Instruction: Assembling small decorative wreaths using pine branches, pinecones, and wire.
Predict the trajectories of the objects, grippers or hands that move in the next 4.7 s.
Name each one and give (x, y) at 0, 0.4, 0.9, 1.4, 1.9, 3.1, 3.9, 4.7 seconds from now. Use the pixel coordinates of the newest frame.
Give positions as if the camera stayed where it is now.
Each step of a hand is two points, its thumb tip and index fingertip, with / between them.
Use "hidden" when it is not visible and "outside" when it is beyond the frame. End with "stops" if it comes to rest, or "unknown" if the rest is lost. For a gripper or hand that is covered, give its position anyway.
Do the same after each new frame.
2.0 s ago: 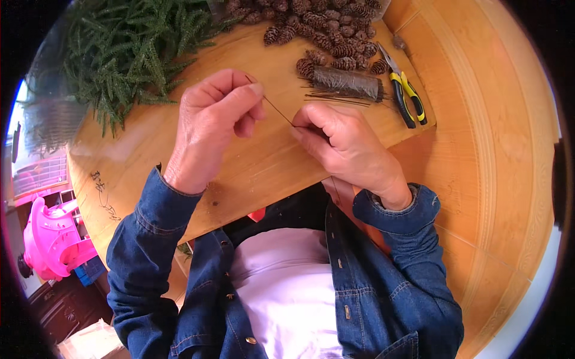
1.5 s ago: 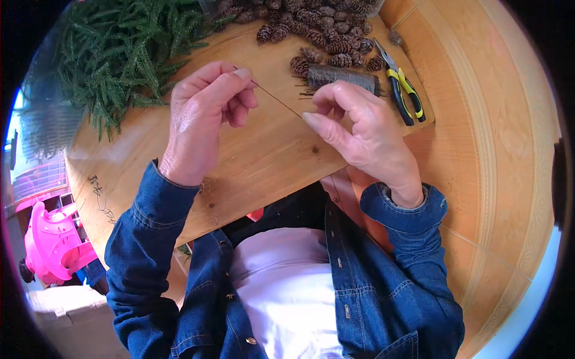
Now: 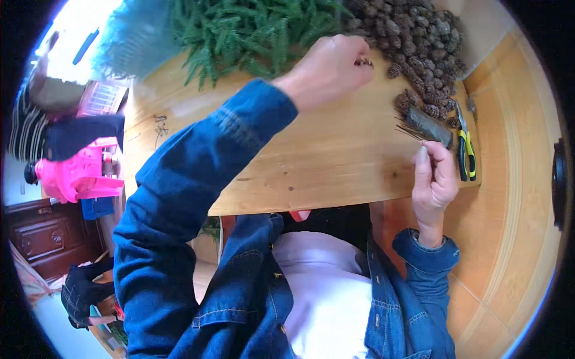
thin brown wire: (417, 134) (325, 92) (265, 107) (268, 106) stops
small brown pinecone: (362, 62) (297, 115) (253, 101) (257, 100) stops
left hand: (370, 68)/(361, 56) (305, 130)/(311, 106) (260, 111)/(256, 90) (268, 111)/(257, 88) (268, 113)/(253, 95) (267, 112)/(251, 98) (260, 111)/(262, 93) (256, 108)/(257, 90)
right hand: (420, 152)/(421, 141) (335, 106)/(331, 97) (277, 115)/(277, 109) stops

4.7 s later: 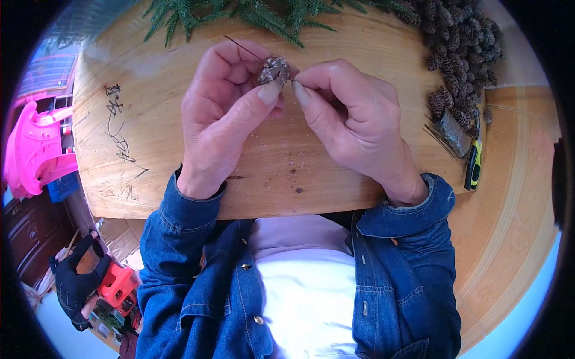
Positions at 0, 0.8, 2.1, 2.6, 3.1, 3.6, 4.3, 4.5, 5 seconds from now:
thin brown wire: (287, 78) (274, 84) (273, 90) (275, 89) (275, 86) (314, 93) (325, 117) (312, 97) (320, 94)
small brown pinecone: (274, 73) (256, 73) (257, 75) (256, 85) (254, 87) (276, 98) (307, 116) (313, 127) (308, 116)
left hand: (264, 83)/(266, 51) (226, 54)/(255, 50) (233, 55)/(256, 52) (235, 56)/(257, 64) (243, 56)/(264, 68) (301, 83)/(298, 81) (320, 129)/(315, 110) (323, 136)/(328, 124) (308, 115)/(324, 100)
right hand: (300, 91)/(302, 82) (291, 102)/(290, 93) (290, 107)/(287, 100) (295, 102)/(292, 97) (302, 92)/(301, 92) (333, 95)/(341, 97) (352, 96)/(352, 98) (327, 93)/(312, 90) (339, 80)/(340, 91)

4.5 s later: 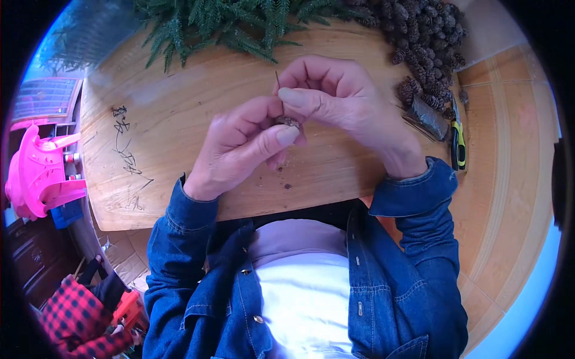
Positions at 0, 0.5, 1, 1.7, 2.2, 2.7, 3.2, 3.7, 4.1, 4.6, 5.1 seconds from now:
thin brown wire: (281, 101) (286, 96) (290, 87) (300, 129) (301, 139) (302, 150) (303, 161) (310, 161) (295, 174) (295, 144) (315, 140)
small brown pinecone: (287, 125) (280, 116) (281, 108) (295, 131) (295, 145) (295, 161) (295, 178) (291, 184) (285, 180) (276, 166) (297, 165)
left hand: (295, 130)/(300, 122) (279, 114)/(293, 102) (281, 112)/(283, 93) (290, 139)/(300, 119) (294, 159)/(300, 142) (305, 158)/(311, 140) (285, 174)/(311, 168) (287, 181)/(307, 171) (285, 185)/(301, 175) (282, 177)/(282, 162) (285, 168)/(292, 156)
right hand: (289, 94)/(281, 95) (295, 82)/(300, 91) (300, 105)/(301, 109) (307, 122)/(317, 130) (317, 139)/(316, 134) (331, 133)/(333, 129) (307, 172)/(304, 160) (312, 175)/(304, 167) (305, 181)/(305, 172) (288, 159)/(311, 161) (310, 152)/(330, 172)

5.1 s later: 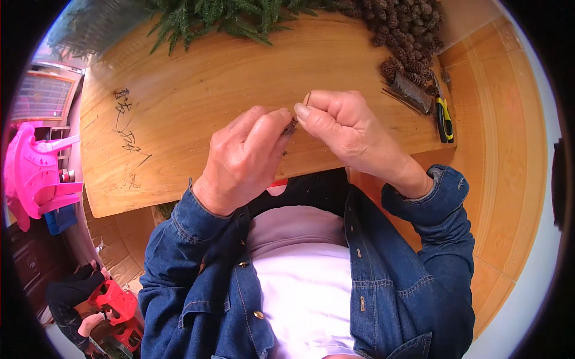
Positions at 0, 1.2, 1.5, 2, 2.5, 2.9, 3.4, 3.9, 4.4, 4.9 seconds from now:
thin brown wire: (305, 102) (357, 51) (347, 48) (322, 20) (294, 39) (269, 59) (295, 69) (265, 61) (233, 115) (205, 122)
small brown pinecone: (289, 127) (345, 64) (344, 62) (317, 36) (263, 54) (269, 82) (303, 80) (267, 77) (240, 130) (235, 139)
green pine sprig: hidden hidden hidden (216, 13) (223, 56) (233, 79) (227, 79) (224, 85) (226, 83) (235, 80)
left hand: (278, 134)/(284, 117) (286, 33)/(289, 5) outside (183, 13)/(191, 15) (201, 66)/(210, 61) (201, 70)/(199, 57) (201, 79)/(203, 68) (200, 95)/(211, 78) (198, 102)/(209, 78) (209, 103)/(217, 81)
right hand: (301, 111)/(321, 132) (338, 70)/(331, 57) (338, 68)/(331, 55) (319, 36)/(305, 27) (268, 45)/(257, 39) (274, 81)/(258, 74) (310, 68)/(293, 55) (255, 95)/(251, 76) (246, 127)/(235, 106) (241, 117)/(227, 120)

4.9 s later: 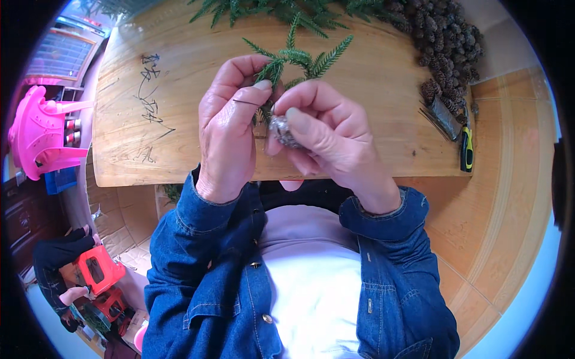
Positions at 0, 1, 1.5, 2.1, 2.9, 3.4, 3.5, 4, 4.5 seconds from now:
thin brown wire: (256, 106) (300, 57) (294, 98) (288, 100) (272, 89) (285, 94) (288, 95) (297, 101) (307, 109)
small brown pinecone: (286, 131) (305, 78) (297, 114) (292, 113) (297, 115) (312, 120) (315, 120) (320, 120) (314, 140)
green pine sprig: (289, 68) (274, 78) (275, 79) (285, 82) (291, 89) (304, 98) (306, 99) (320, 89) (323, 102)
left hand: (258, 86)/(269, 65) (247, 97)/(262, 72) (240, 100)/(252, 75) (254, 113)/(257, 83) (264, 123)/(272, 97) (284, 122)/(287, 107) (287, 122)/(290, 112) (303, 113)/(301, 108) unknown
right hand: (299, 110)/(278, 109) (309, 77)/(297, 60) (300, 119)/(297, 101) (301, 118)/(295, 96) (299, 115)/(309, 70) (310, 126)/(317, 88) (311, 127)/(319, 91) (313, 127)/(322, 91) (326, 107)/(326, 76)

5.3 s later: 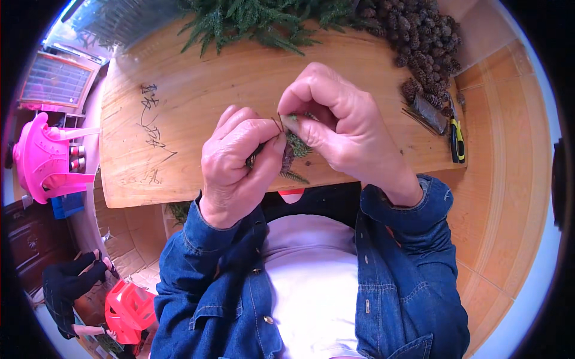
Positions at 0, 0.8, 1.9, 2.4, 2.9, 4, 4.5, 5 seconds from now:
small brown pinecone: (286, 159) (287, 160) (280, 172) (302, 160) (301, 158) (299, 170) (306, 171) (314, 173)
green pine sprig: (295, 148) (297, 144) (286, 183) (304, 178) (313, 168) (316, 177) (327, 162) (329, 182)
left hand: (275, 140)/(276, 134) (275, 141)/(277, 135) (282, 139)/(289, 144) (308, 142)/(320, 143) (302, 146)/(307, 141) (300, 150)/(307, 141) (303, 144)/(311, 138) (306, 160)/(319, 151)
right hand: (290, 120)/(284, 103) (272, 123)/(269, 128) (296, 131)/(296, 129) (317, 128)/(322, 121) (317, 135)/(319, 123) (336, 147)/(340, 130) (330, 161)/(352, 156) (351, 154)/(341, 145)

